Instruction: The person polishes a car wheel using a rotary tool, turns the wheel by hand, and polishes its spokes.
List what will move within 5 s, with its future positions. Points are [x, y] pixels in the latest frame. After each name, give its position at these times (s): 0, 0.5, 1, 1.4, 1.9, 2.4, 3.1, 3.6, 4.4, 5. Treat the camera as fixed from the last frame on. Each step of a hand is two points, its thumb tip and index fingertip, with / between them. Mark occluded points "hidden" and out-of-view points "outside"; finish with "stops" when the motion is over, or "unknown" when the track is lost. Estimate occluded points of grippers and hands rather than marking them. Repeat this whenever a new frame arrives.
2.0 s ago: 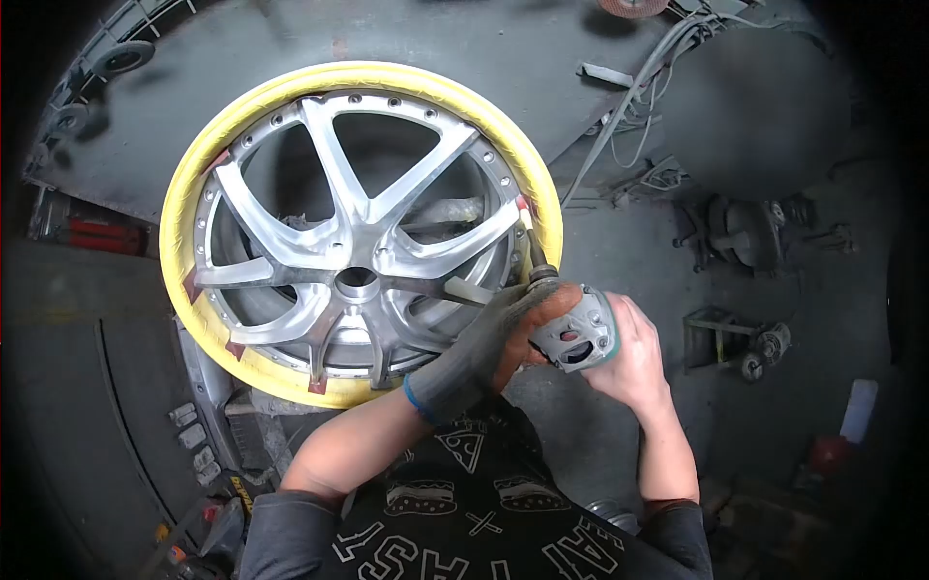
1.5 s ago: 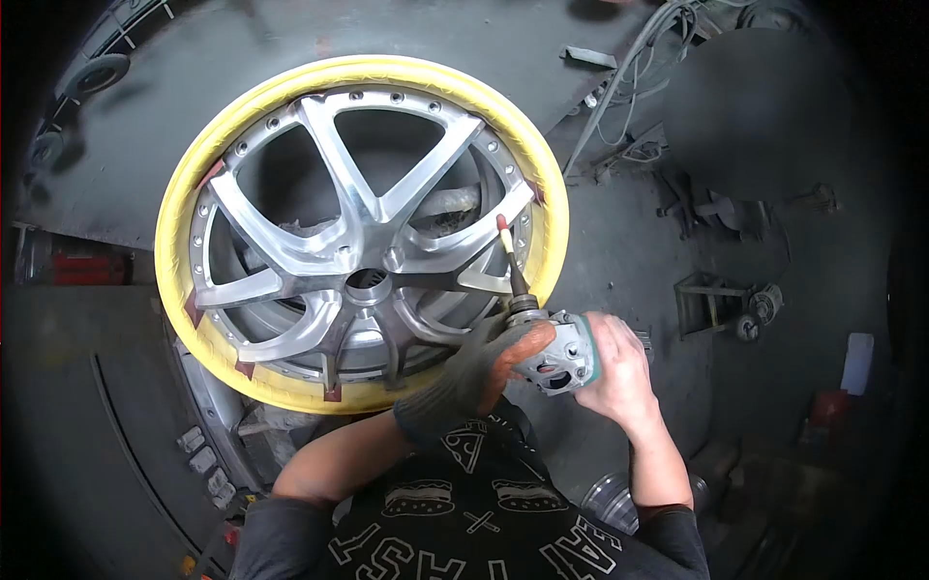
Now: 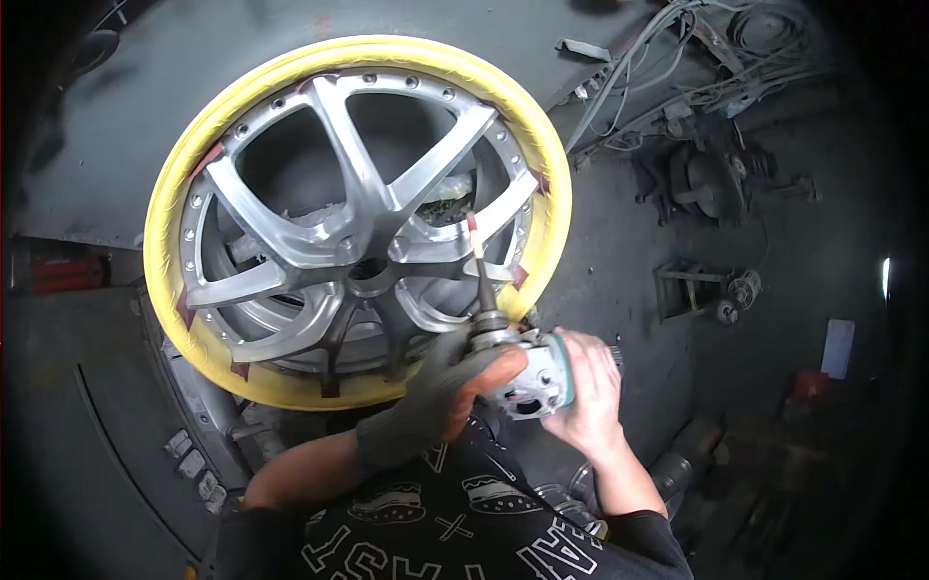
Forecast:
green and silver angle grinder with polishing tip: [540, 374] [621, 290] [621, 309] [623, 288] [615, 302] [578, 338] [514, 377] [469, 389] [625, 285] [617, 304]
left hand: [520, 351]/[522, 342] [620, 275]/[612, 268] [630, 308]/[616, 281] [621, 279]/[608, 268] [604, 296]/[598, 286] [565, 359]/[556, 324] [486, 364]/[496, 345] [433, 379]/[452, 352] [593, 308]/[621, 258] [601, 301]/[601, 284]
right hand: [550, 397]/[558, 331] [611, 304]/[622, 254] [608, 320]/[625, 273] [616, 302]/[627, 254] [612, 314]/[614, 269] [582, 351]/[580, 302] [529, 392]/[526, 340] [485, 402]/[486, 350] [627, 299]/[631, 255] [619, 319]/[618, 272]

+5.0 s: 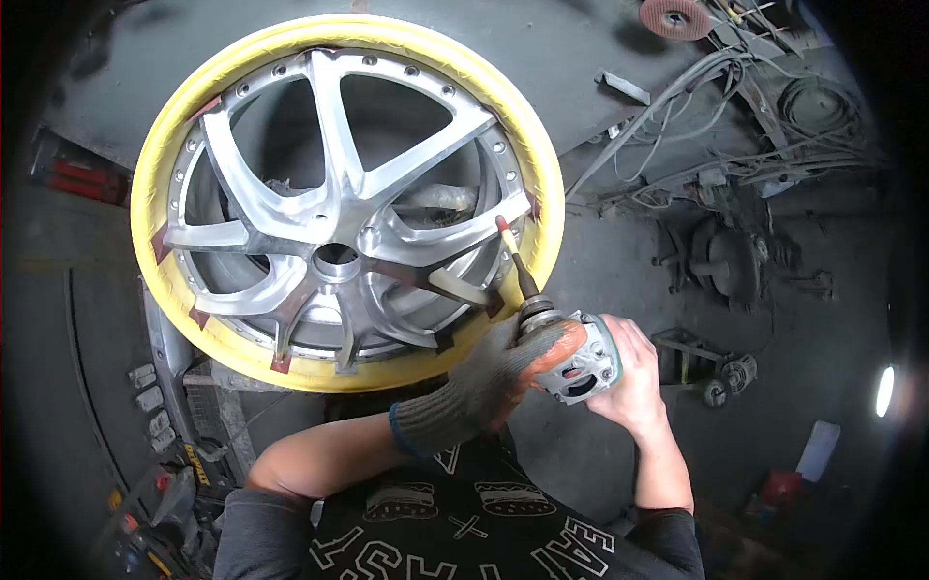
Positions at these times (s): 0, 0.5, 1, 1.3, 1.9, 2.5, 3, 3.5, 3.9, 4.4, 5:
green and silver angle grinder with polishing tip: [584, 357] [535, 387] [488, 403] [455, 409] [391, 398] [547, 373] [587, 340] [545, 371] [512, 390] [467, 405] [409, 404]
left hand: [563, 348]/[570, 330] [510, 370]/[515, 353] [453, 382]/[469, 365] [413, 384]/[438, 375] [344, 362]/[378, 358] [536, 345]/[545, 346] [581, 302]/[583, 321] [528, 339]/[544, 340] [484, 361]/[508, 357] [438, 378]/[464, 371] [374, 366]/[413, 365]
right hand: [585, 373]/[594, 321] [546, 402]/[555, 351] [504, 417]/[511, 370] [480, 424]/[489, 376] [413, 418]/[421, 370] [556, 388]/[575, 340] [586, 356]/[603, 307] [553, 384]/[568, 336] [527, 400]/[538, 354] [493, 418]/[499, 375] [437, 426]/[444, 383]

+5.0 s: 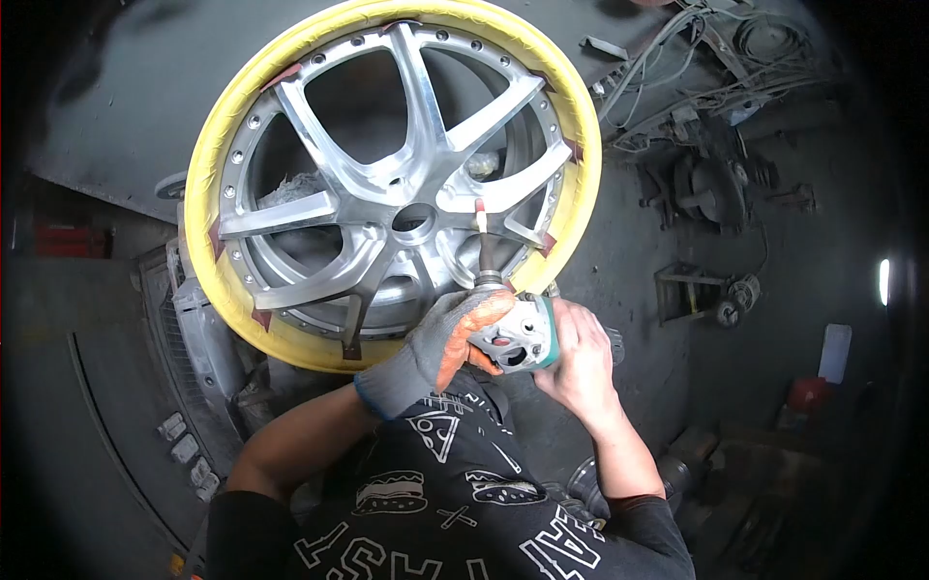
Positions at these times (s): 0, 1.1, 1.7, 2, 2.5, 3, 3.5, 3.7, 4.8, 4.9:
green and silver angle grinder with polishing tip: [523, 332] [636, 267] [644, 252] [634, 271] [602, 301] [572, 322] [530, 335] [511, 335] [653, 261] [662, 258]
left hand: [494, 298]/[515, 297] [636, 243]/[628, 246] [653, 223]/[640, 241] [637, 261]/[625, 258] [600, 288]/[592, 287] [566, 310]/[563, 304] [520, 321]/[519, 315] [494, 318]/[501, 319] [493, 315]/[465, 289] [351, 357]/[313, 361]
right hand: [544, 350]/[550, 303] [632, 282]/[642, 238] [639, 263]/[645, 224] [630, 280]/[636, 241] [603, 306]/[610, 268] [574, 326]/[585, 288] [540, 339]/[548, 302] [522, 342]/[529, 300] [635, 311]/[632, 246] [645, 306]/[639, 242]

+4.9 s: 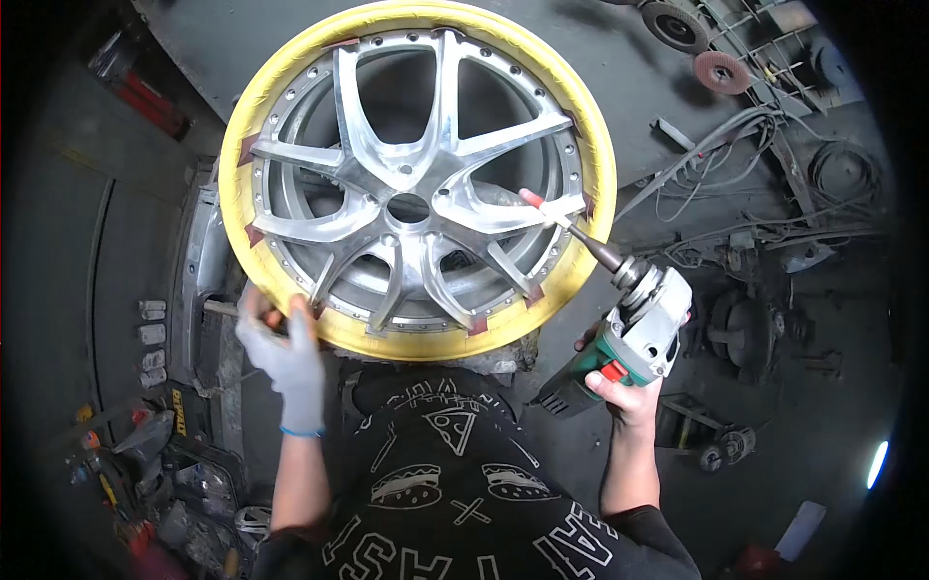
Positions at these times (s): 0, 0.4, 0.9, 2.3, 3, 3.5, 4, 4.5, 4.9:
green and silver angle grinder with polishing tip: [633, 336] [624, 340] [618, 337] [592, 296] [596, 294] [620, 293] [588, 281] [588, 278] [634, 315]
left hand: [300, 300]/[268, 286] [258, 274]/[262, 272] [232, 284]/[226, 270] [593, 308]/[592, 304] [596, 313]/[594, 313] [625, 306]/[624, 305] [586, 268]/[587, 296] [593, 270]/[596, 289] [615, 318]/[619, 334]
right hand: [590, 380]/[615, 313] [587, 381]/[604, 317] [579, 382]/[597, 325] [593, 310]/[591, 288] [591, 311]/[590, 288] [621, 314]/[617, 288] [588, 302]/[587, 278] [587, 300]/[583, 278] [593, 382]/[636, 305]

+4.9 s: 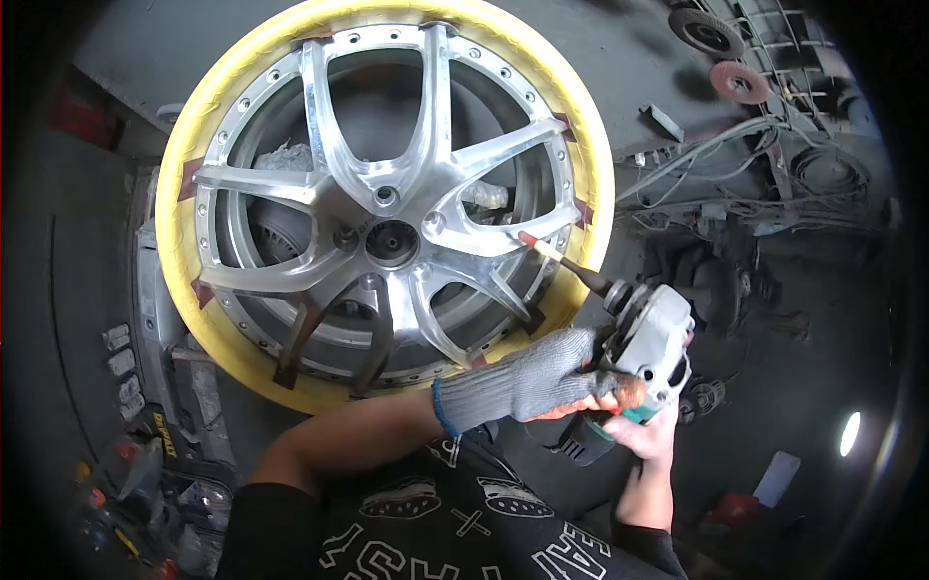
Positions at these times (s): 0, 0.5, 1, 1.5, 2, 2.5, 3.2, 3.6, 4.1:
green and silver angle grinder with polishing tip: [642, 365] [515, 397] [493, 387] [477, 388] [480, 393] [494, 395] stops
left hand: [628, 382]/[627, 386] [508, 400]/[504, 385] [474, 368]/[481, 368] [458, 373]/[464, 366] [463, 373]/[473, 371] [471, 373]/[482, 370] [455, 371]/[471, 369] stops
right hand: [602, 431]/[638, 340] [515, 426]/[542, 360] [500, 418]/[519, 354] [494, 418]/[506, 355] [495, 419]/[510, 359] [505, 431]/[527, 363] stops

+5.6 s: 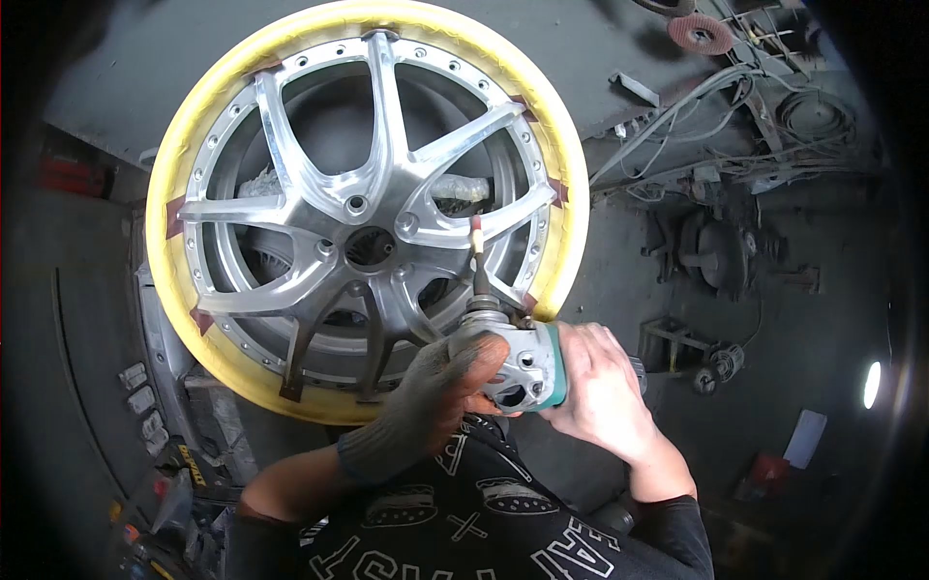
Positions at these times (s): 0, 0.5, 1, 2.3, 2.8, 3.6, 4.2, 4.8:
green and silver angle grinder with polishing tip: [531, 365] [552, 360] [570, 359] [479, 396] [456, 386] [475, 389] [514, 389] [528, 381]
left hand: [502, 349]/[514, 346] [523, 344]/[537, 336] [534, 356]/[523, 338] [454, 392]/[446, 386] [416, 377]/[414, 356] [430, 381]/[431, 364] [479, 373]/[478, 384] [500, 367]/[497, 373]
right hand: [545, 392]/[554, 326] [562, 388]/[568, 321] [570, 388]/[589, 319] [494, 419]/[503, 365] [474, 406]/[490, 358] [488, 412]/[508, 370] [525, 408]/[546, 364] [539, 397]/[550, 353]

